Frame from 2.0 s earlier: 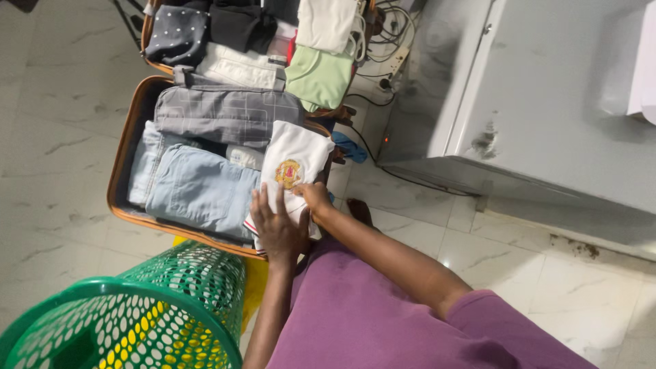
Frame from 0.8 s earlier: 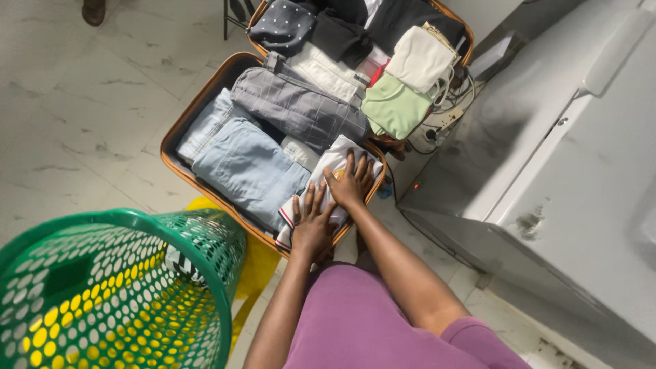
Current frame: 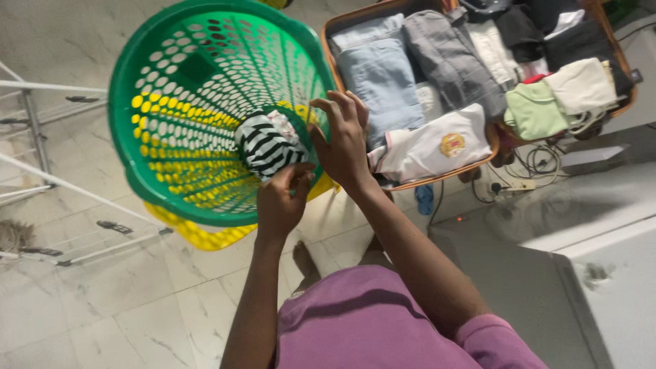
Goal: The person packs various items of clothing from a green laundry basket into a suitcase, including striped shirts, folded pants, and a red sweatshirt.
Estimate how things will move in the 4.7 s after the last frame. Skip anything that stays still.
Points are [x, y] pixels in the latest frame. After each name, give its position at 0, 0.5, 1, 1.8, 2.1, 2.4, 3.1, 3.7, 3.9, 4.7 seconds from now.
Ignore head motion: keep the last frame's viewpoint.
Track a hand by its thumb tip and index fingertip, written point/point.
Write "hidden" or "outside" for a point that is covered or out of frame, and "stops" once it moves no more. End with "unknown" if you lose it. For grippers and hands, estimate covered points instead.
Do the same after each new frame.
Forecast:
black and white striped top: [269, 147] [269, 147] [269, 147] [272, 124] [269, 124] [261, 127] [213, 138] [168, 128] [174, 128] [183, 131]
left hand: [310, 173]/[311, 164] [245, 161]/[243, 158] [248, 121]/[238, 120] [277, 132]/[255, 127] [272, 127]/[253, 128] [247, 109]/[236, 130] [197, 108]/[230, 120] [167, 118]/[168, 106] [178, 122]/[179, 105] [189, 128]/[184, 112]
right hand: [310, 127]/[316, 100] [264, 135]/[276, 115] [269, 121]/[286, 116] [285, 139]/[301, 129] [282, 142]/[294, 145] [259, 121]/[259, 126] [232, 134]/[233, 126] [214, 141]/[222, 116] stops

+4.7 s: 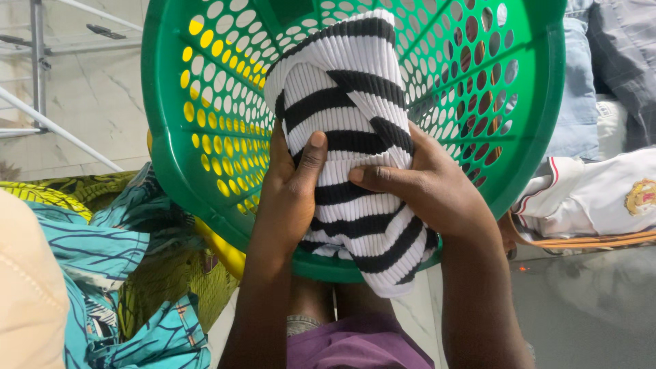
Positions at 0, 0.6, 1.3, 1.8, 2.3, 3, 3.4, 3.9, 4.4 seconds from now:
black and white striped top: [348, 154] [353, 156] [541, 254] outside outside outside outside outside outside
left hand: [319, 135]/[293, 103] [322, 137]/[303, 105] [516, 240]/[460, 172] outside outside [645, 100]/[613, 116] outside outside outside
right hand: [362, 171]/[356, 125] [360, 176]/[356, 127] [605, 305]/[545, 221] outside outside outside outside outside outside

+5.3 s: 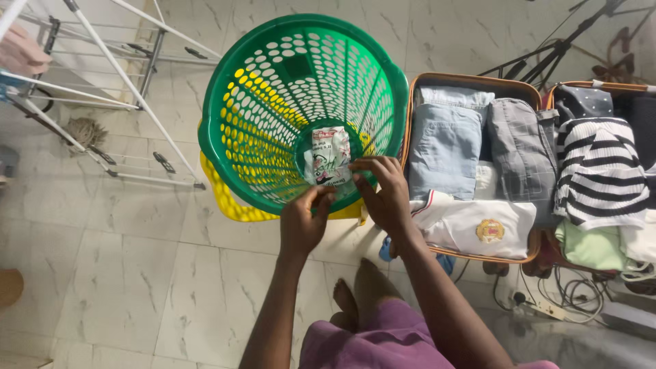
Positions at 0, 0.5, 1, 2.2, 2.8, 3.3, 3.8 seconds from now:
white shirt with colorful scribbles: [330, 157] [330, 157] [322, 152] [288, 124] [393, 173] [499, 270] [494, 179]
left hand: [332, 197]/[331, 193] [306, 155]/[305, 149] [315, 164]/[311, 162] [264, 93]/[291, 105] [371, 166]/[384, 141] [482, 266]/[487, 257] [475, 206]/[474, 200]
right hand: [354, 174]/[353, 165] [311, 132]/[322, 124] [325, 153]/[353, 145] [319, 117]/[317, 114] [420, 190]/[419, 162] [525, 285]/[533, 245] [514, 205]/[523, 190]

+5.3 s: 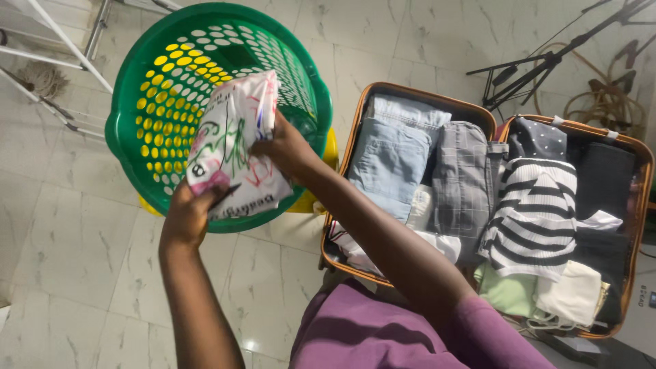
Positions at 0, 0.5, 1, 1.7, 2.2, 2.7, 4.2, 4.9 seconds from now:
white jersey with crest: [395, 251] [395, 251] [363, 242] [386, 252] [395, 255] [389, 253] stops
black and white striped top: [533, 217] [533, 217] [533, 217] [533, 217] [533, 217] [525, 215] [528, 230] [432, 169]
white shirt with colorful scribbles: [238, 144] [271, 123] stops
grey checked suitcase divider flap: [463, 187] [463, 187] [450, 177] [493, 194] [480, 198] [466, 181] [524, 220] [524, 220]
left hand: [219, 188]/[222, 169] [322, 213]/[318, 195] [425, 245]/[410, 215] [386, 232]/[361, 213] [397, 229]/[368, 206] [505, 242]/[453, 202] [483, 199]/[496, 208] [428, 164]/[401, 161]
right hand: [250, 151]/[249, 109] [358, 190]/[359, 158] [462, 229]/[480, 209] [528, 219]/[533, 203] [511, 230]/[515, 206] [534, 224]/[529, 219] [550, 266]/[534, 234] [449, 186]/[466, 166]

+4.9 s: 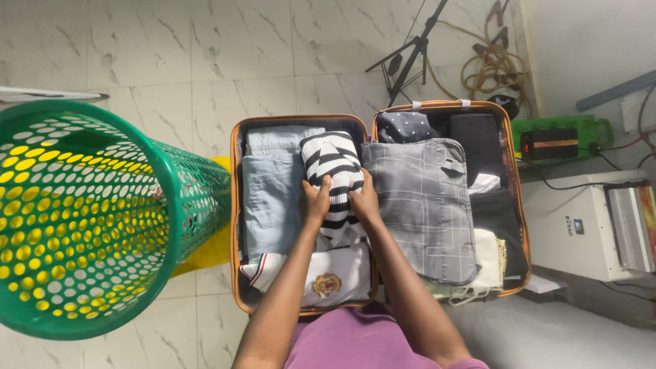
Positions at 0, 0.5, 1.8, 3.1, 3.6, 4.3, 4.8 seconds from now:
black and white striped top: [334, 182] [336, 187] [342, 182] [339, 187] [335, 181] [334, 133] [334, 133]
grey checked suitcase divider flap: [420, 208] [420, 208] [420, 208] [420, 208] [420, 208] [420, 207] [356, 211]
left hand: [329, 179]/[309, 182] [329, 167]/[316, 145] [323, 142]/[331, 128] [285, 187]/[264, 163] [284, 183]/[262, 160] [315, 250]/[291, 233] [313, 250]/[304, 236]
right hand: [353, 194]/[363, 169] [336, 183]/[339, 160] [314, 205]/[335, 176] [298, 165]/[309, 141] [326, 166]/[341, 140] [451, 214]/[475, 203] [335, 227]/[340, 180]

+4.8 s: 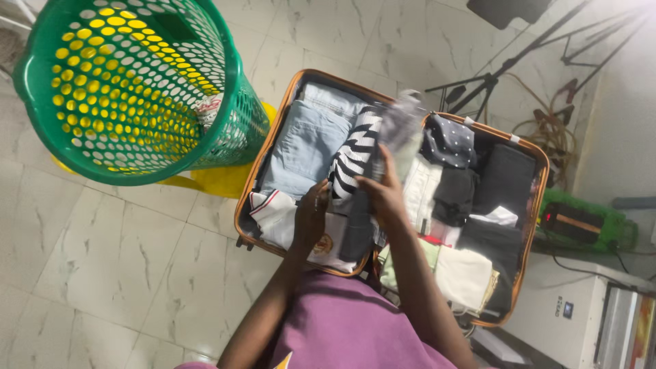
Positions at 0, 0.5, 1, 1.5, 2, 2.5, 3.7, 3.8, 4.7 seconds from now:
grey checked suitcase divider flap: [381, 174] [348, 170] [337, 166] [345, 168] [347, 170] [347, 170] [350, 149] [351, 145] [375, 158]
cream garment with strings: [463, 277] [463, 277] [463, 277] [466, 274] [467, 276] [436, 261] [342, 65] [337, 80] [346, 80]
left hand: [325, 198]/[321, 185] [287, 187]/[290, 185] [283, 187]/[273, 181] [304, 189]/[280, 171] [401, 285]/[416, 255] [393, 236]/[411, 223] [340, 56]/[346, 54] [337, 75]/[342, 74] [362, 89]/[366, 81]
right hand: [358, 179]/[380, 142] [399, 231]/[401, 213] [452, 272]/[461, 260] [462, 280]/[504, 268] [468, 282]/[488, 274] [450, 266]/[456, 232] [322, 168]/[319, 148] [339, 173]/[334, 150] [363, 190]/[364, 162]

